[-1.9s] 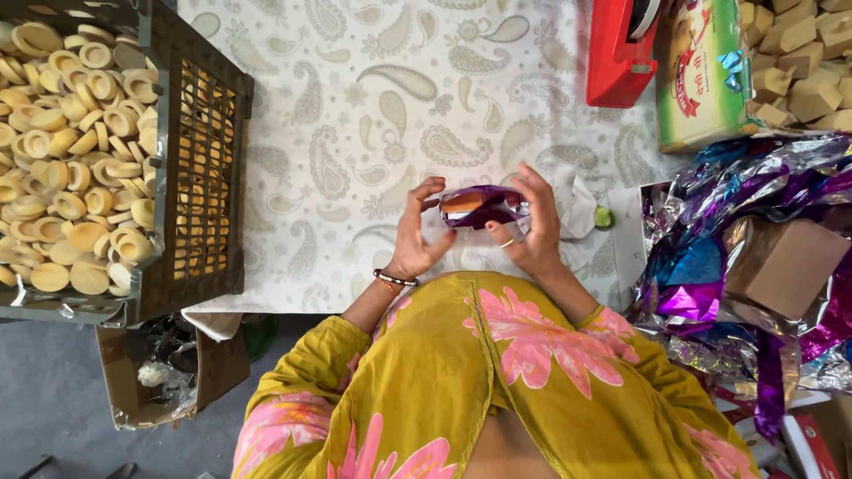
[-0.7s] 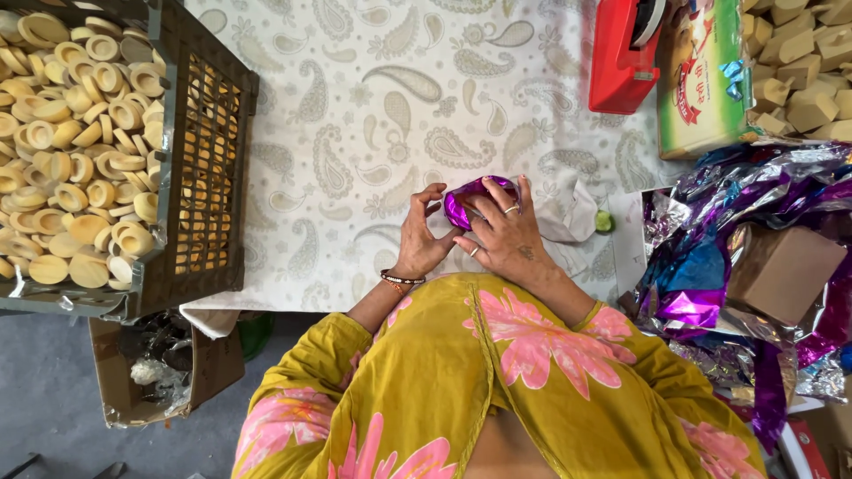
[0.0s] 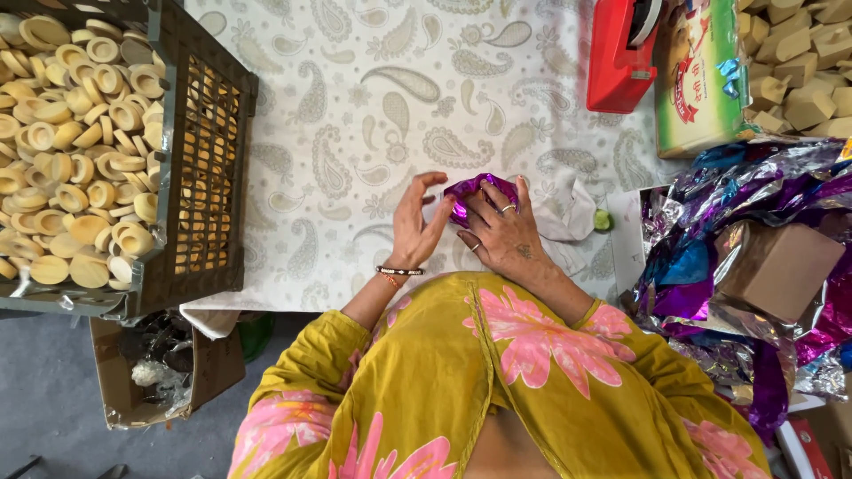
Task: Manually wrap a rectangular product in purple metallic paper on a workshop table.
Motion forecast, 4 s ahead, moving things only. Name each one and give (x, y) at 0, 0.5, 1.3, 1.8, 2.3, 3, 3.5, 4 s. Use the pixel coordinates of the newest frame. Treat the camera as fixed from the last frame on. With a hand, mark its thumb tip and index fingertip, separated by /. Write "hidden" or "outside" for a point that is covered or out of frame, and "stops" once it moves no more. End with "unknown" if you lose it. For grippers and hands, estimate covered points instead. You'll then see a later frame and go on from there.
left hand: (448, 197)/(444, 177) (459, 186)/(453, 185) (443, 203)/(447, 187) (450, 201)/(451, 184) (453, 198)/(457, 185) (470, 195)/(466, 190) stops
right hand: (462, 236)/(466, 212) (466, 236)/(462, 210) (462, 236)/(469, 216) (461, 244)/(471, 202) (519, 196)/(517, 174) (503, 192)/(506, 179) (537, 187)/(534, 168) (498, 223)/(515, 190)

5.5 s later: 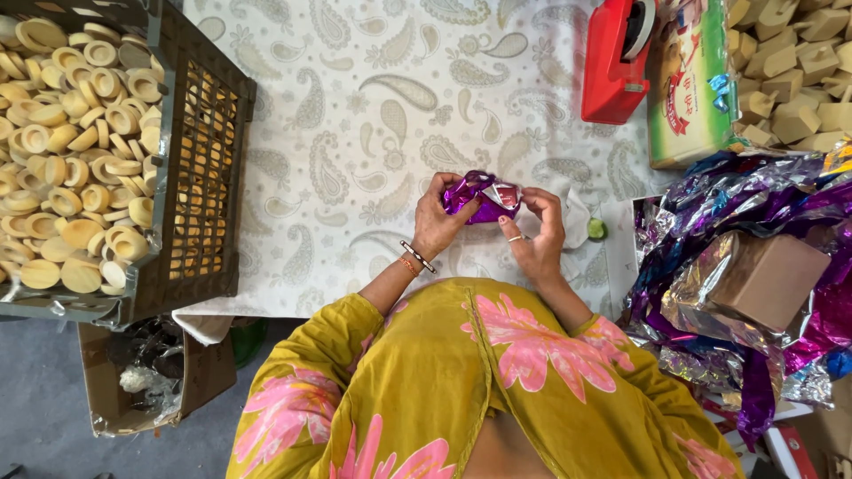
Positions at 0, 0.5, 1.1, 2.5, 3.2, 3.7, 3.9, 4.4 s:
left hand: (477, 204)/(461, 181) (477, 201)/(462, 183) (482, 204)/(462, 183) (463, 208)/(458, 204) (460, 203)/(446, 163) (457, 210)/(465, 197) (456, 211)/(462, 201) (455, 213)/(458, 207)
right hand: (503, 217)/(524, 197) (494, 213)/(496, 206) (486, 218)/(490, 204) (486, 195)/(493, 179) (486, 199)/(494, 184) (499, 208)/(495, 193) (496, 208)/(497, 199) (490, 219)/(491, 207)

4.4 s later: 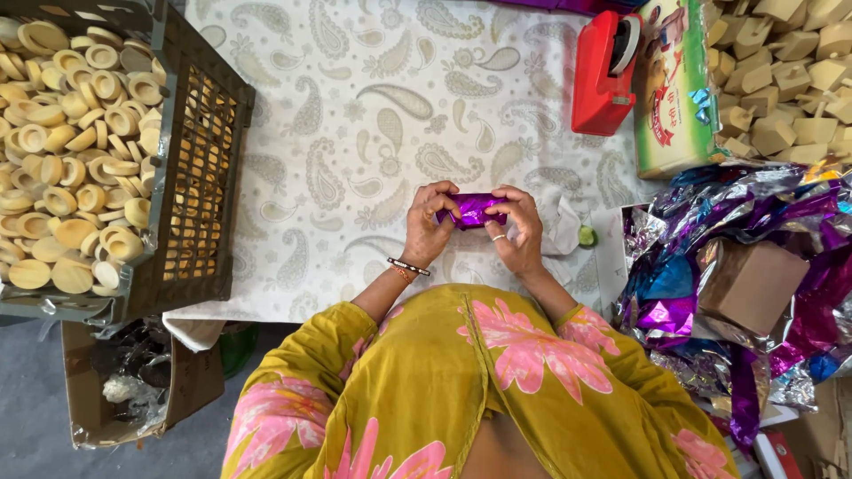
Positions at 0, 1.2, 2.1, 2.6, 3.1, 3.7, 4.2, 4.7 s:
left hand: (455, 218)/(458, 212) (456, 214)/(456, 206) (464, 217)/(459, 200) (461, 216)/(457, 196) (462, 219)/(458, 194) (462, 216)/(457, 200) (461, 215)/(460, 200) (459, 211)/(460, 207)
right hand: (490, 225)/(491, 212) (495, 214)/(497, 206) (495, 213)/(497, 204) (497, 217)/(498, 194) (498, 214)/(498, 206) (498, 217)/(499, 210) (495, 212)/(494, 193) (499, 209)/(498, 204)

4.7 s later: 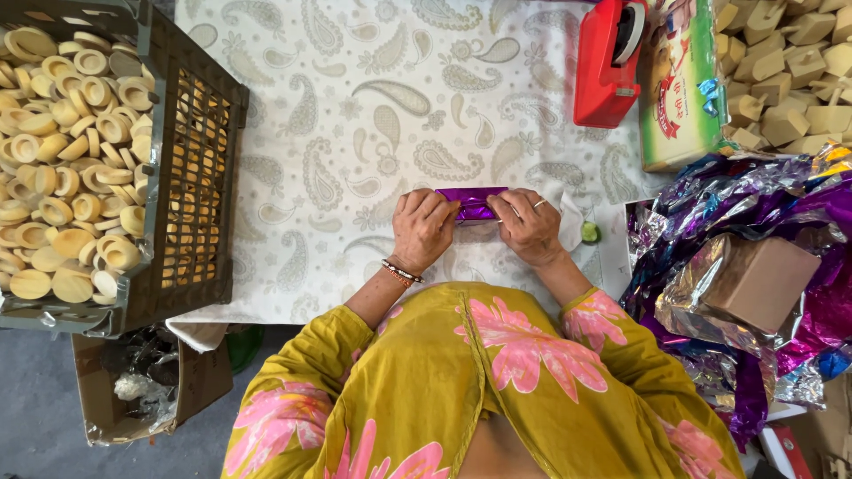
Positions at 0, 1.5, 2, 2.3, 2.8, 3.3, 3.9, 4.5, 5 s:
right hand: (495, 205)/(494, 200) (493, 212)/(488, 203) (494, 215)/(488, 204) (491, 215)/(488, 204) (520, 197)/(519, 173) (498, 199)/(495, 188) (499, 202)/(498, 193) (489, 224)/(486, 203) (496, 217)/(486, 204)

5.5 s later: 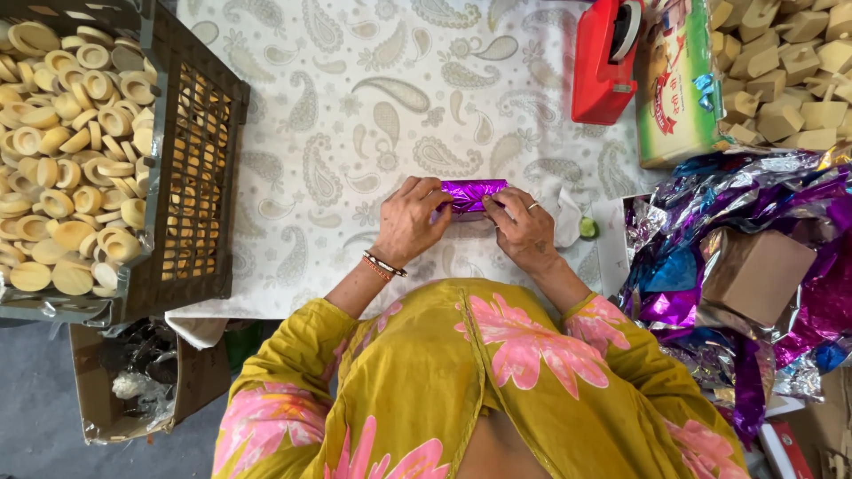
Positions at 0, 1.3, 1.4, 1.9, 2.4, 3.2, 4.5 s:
box wrapped in purple metallic paper: (471, 197) (472, 191) (472, 175) (473, 137) stops
left hand: (446, 207)/(446, 197) (456, 212)/(457, 197) (458, 196)/(457, 182) (458, 156)/(463, 140) (451, 155)/(469, 131) (450, 158)/(469, 140) (451, 159)/(467, 142)
right hand: (495, 213)/(485, 200) (500, 213)/(483, 189) (505, 196)/(482, 172) (503, 159)/(483, 132) (502, 159)/(482, 132) (568, 141)/(567, 132) (623, 74)/(623, 77)

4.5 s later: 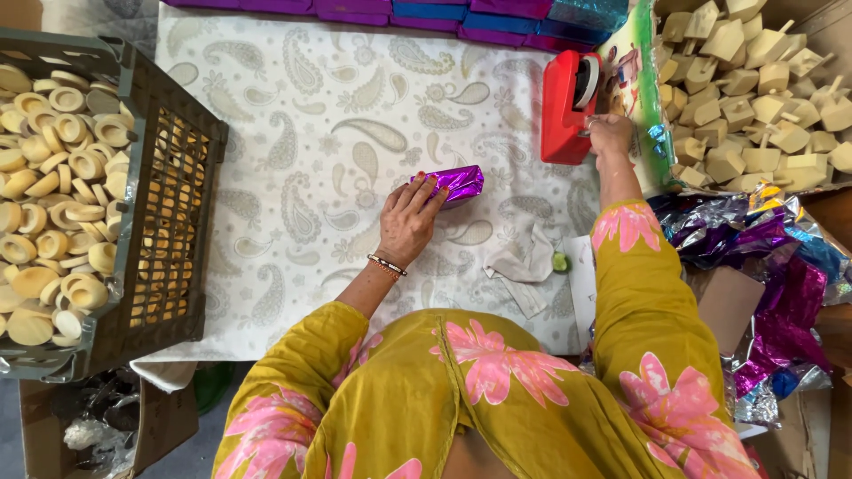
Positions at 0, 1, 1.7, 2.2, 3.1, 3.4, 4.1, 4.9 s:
strip of clear tape: hidden (588, 128) (590, 140) (587, 141) (567, 155) (487, 183) (455, 187) (458, 193)
right hand: (587, 118)/(587, 120) (588, 132)/(594, 128) (600, 140)/(597, 140) (585, 139)/(586, 140) (566, 152)/(566, 154) (495, 182)/(491, 181) (458, 189)/(458, 195) (461, 196)/(474, 214)

